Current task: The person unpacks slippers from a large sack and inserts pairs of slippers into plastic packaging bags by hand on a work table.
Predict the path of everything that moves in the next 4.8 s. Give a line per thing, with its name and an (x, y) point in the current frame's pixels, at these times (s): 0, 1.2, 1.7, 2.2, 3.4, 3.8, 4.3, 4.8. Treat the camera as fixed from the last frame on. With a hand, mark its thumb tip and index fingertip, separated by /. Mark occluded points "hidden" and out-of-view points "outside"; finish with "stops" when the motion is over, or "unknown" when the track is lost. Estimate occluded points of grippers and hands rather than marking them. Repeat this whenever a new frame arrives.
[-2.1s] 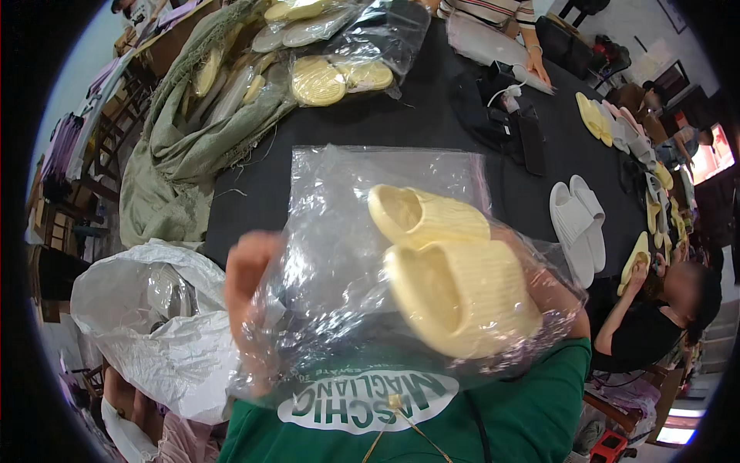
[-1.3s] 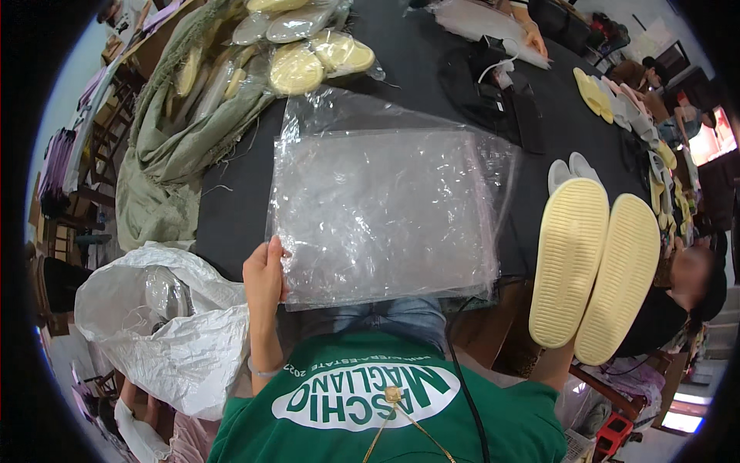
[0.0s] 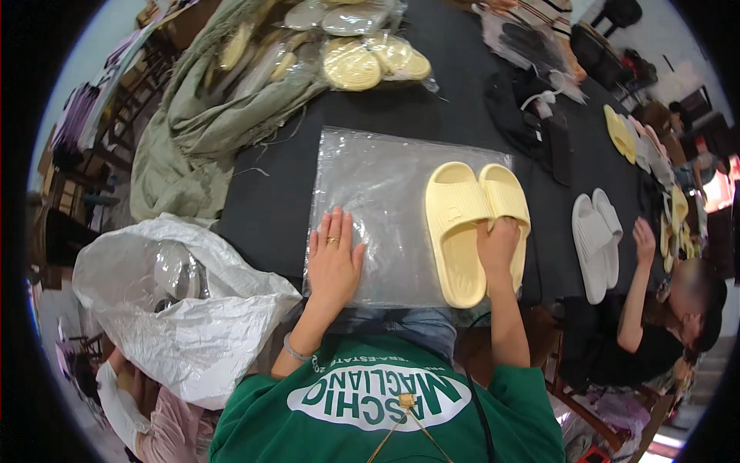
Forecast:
pair of yellow slippers: (478, 229) (392, 198) (489, 187) (612, 227) stops
pair of yellow slippers: (372, 63) (372, 63) (372, 63) (372, 63) (380, 63) (432, 112) (379, 213) (380, 216)
clear plastic bag: (377, 63) (377, 63) (377, 63) (377, 63) (379, 73) (455, 105) (408, 221) (407, 225)
left hand: (360, 247)/(346, 216) (345, 141)/(328, 134) (338, 138)/(325, 134) (344, 136)/(334, 132) (364, 62)/(364, 58) (341, 158)/(343, 137) (278, 252)/(280, 222) (295, 256)/(289, 260)
right hand: (480, 222)/(490, 220) (390, 185)/(398, 177) (507, 183)/(507, 176) (628, 222)/(633, 211) (418, 161)/(414, 167) (504, 138)/(458, 122) (558, 204)/(535, 190) (508, 240)/(496, 241)

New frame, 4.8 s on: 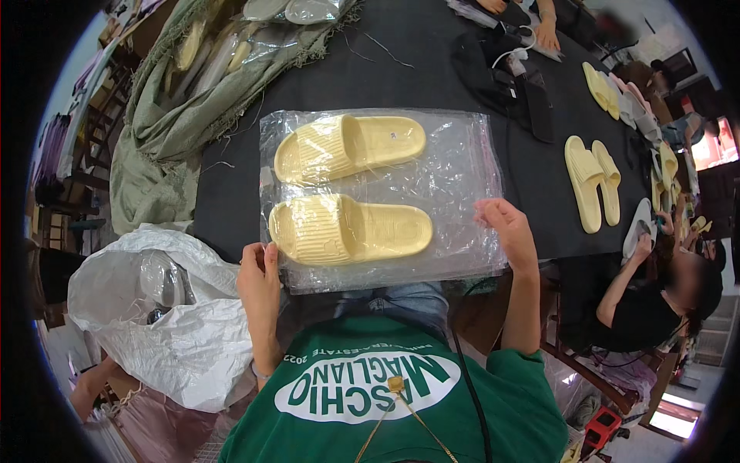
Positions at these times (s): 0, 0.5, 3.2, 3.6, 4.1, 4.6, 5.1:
pair of yellow slippers: (349, 191) (346, 185) (615, 292) (610, 294) (609, 293) (605, 298) (604, 299)
clear plastic bag: (379, 197) (378, 189) (412, 187) (413, 186) (467, 205) (426, 197) (394, 189)
left hand: (269, 245)/(265, 249) (270, 238)/(274, 249) (306, 254)/(315, 231) (298, 230)/(309, 208) (156, 218)/(150, 215) (298, 96)/(295, 106) (306, 109)/(297, 121)
right hand: (490, 202)/(477, 205) (482, 182)/(467, 174) (623, 325)/(648, 325) (628, 291)/(648, 293) (603, 313)/(628, 307) (591, 321)/(616, 307) (585, 332)/(609, 314)

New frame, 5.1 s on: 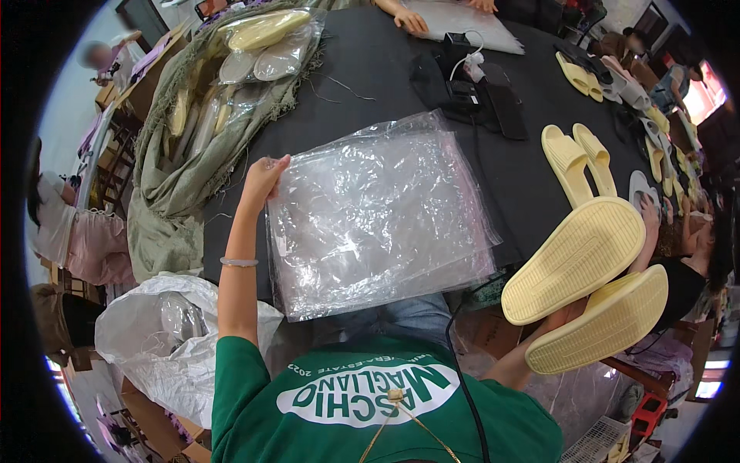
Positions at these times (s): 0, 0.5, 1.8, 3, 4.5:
pair of yellow slippers: (586, 287) (580, 282) (449, 197) (353, 181) (381, 182)
left hand: (285, 158)/(280, 170) (271, 161)/(272, 166) (280, 245)/(257, 238) (279, 293)/(277, 301) (316, 243)/(293, 221)
right hand: (578, 326)/(604, 302) (550, 327)/(573, 298) (401, 271)/(399, 238) (345, 172)/(348, 152) (373, 183)/(380, 174)

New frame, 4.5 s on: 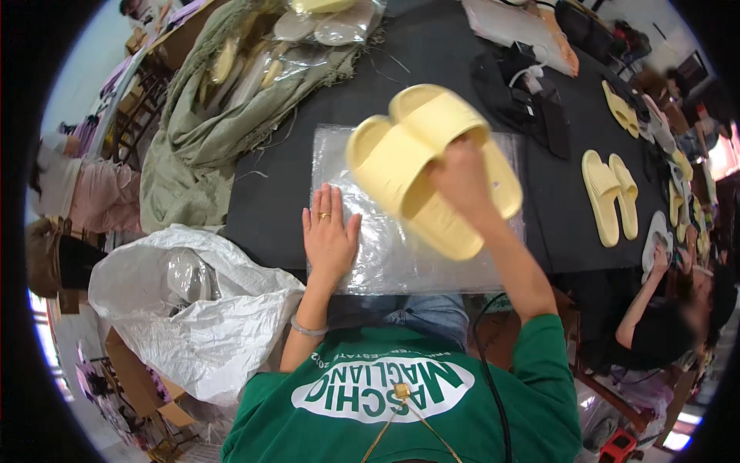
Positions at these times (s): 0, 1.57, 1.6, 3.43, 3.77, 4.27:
pair of yellow slippers: (437, 168) (463, 190) (464, 189) (413, 164) stops
left hand: (356, 217)/(336, 191) (354, 216)/(327, 193) (354, 216)/(327, 193) (298, 145)/(277, 139) (353, 243)/(348, 229) (324, 218)/(320, 204)
right hand: (429, 167)/(437, 160) (461, 187)/(473, 171) (461, 187)/(473, 170) (543, 305)/(549, 298) (448, 322)/(456, 313) (364, 336)/(346, 335)

